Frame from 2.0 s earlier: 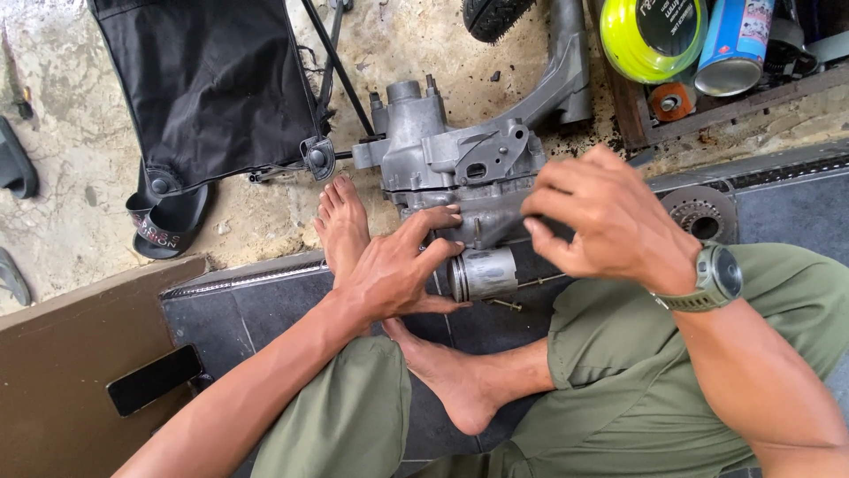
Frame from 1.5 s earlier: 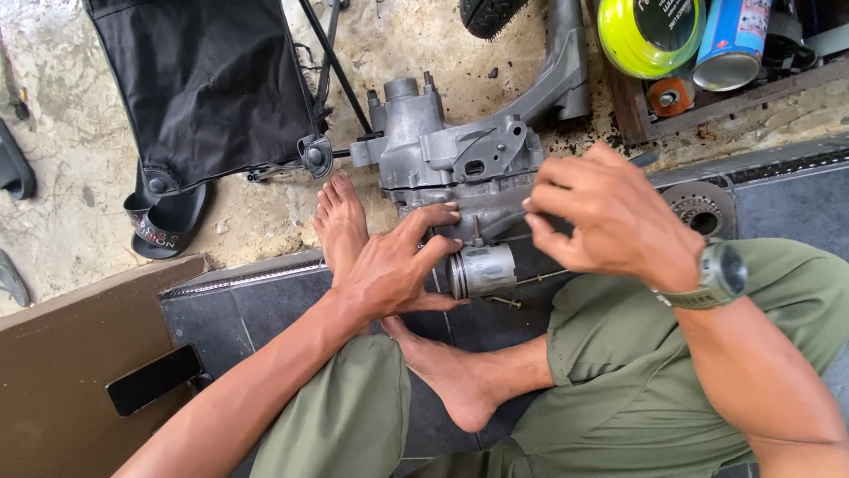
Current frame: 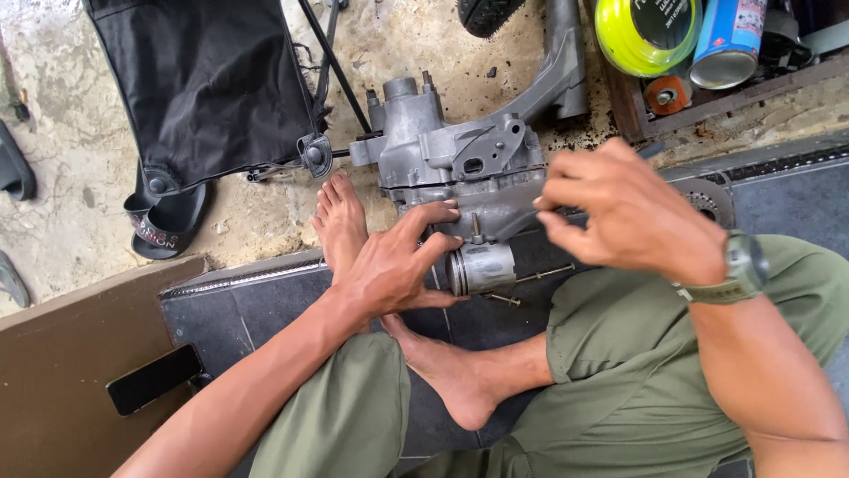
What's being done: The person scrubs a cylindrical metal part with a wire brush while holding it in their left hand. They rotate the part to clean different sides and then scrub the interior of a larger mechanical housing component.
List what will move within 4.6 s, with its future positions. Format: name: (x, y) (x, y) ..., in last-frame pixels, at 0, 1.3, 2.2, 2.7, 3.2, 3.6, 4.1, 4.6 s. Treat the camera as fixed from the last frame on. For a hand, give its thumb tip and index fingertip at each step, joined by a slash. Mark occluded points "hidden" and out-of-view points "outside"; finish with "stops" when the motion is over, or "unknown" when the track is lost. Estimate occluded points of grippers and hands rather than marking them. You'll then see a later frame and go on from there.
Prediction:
black-handled wire brush: (573, 194) (531, 192) (543, 194) (515, 197) (477, 198) (475, 195) (523, 346) (487, 352)
right hand: (542, 225)/(553, 217) (543, 194)/(549, 184) (506, 218)/(519, 216) (501, 212)/(495, 185) (480, 209)/(465, 212) (475, 209)/(468, 211) (489, 310)/(476, 292) (470, 336)/(476, 339)

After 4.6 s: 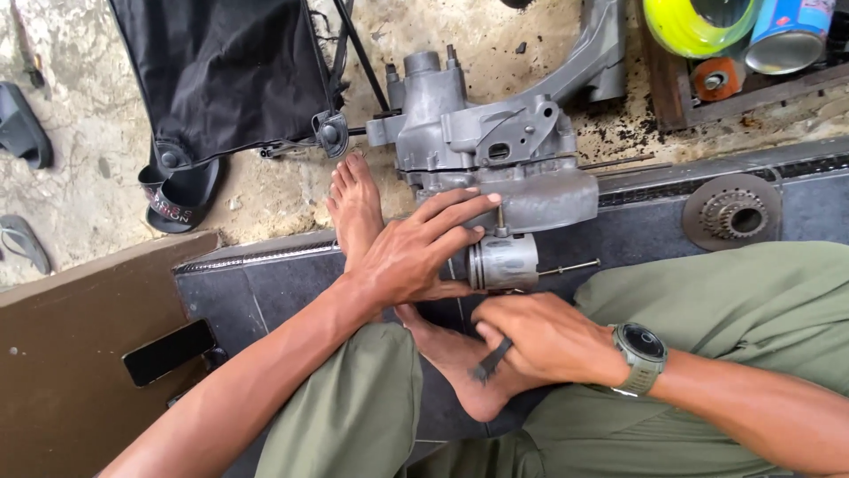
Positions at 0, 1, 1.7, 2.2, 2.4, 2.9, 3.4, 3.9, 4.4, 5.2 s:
black-handled wire brush: (504, 348) (544, 305) stops
right hand: (487, 330)/(493, 334) (510, 292)/(512, 316) (511, 297)/(512, 303) (509, 298)/(511, 302) (504, 297)/(506, 309) (512, 296)/(500, 286) (503, 298)/(499, 298) (511, 293)/(495, 281) (500, 299)/(505, 300) (505, 296)/(500, 293)

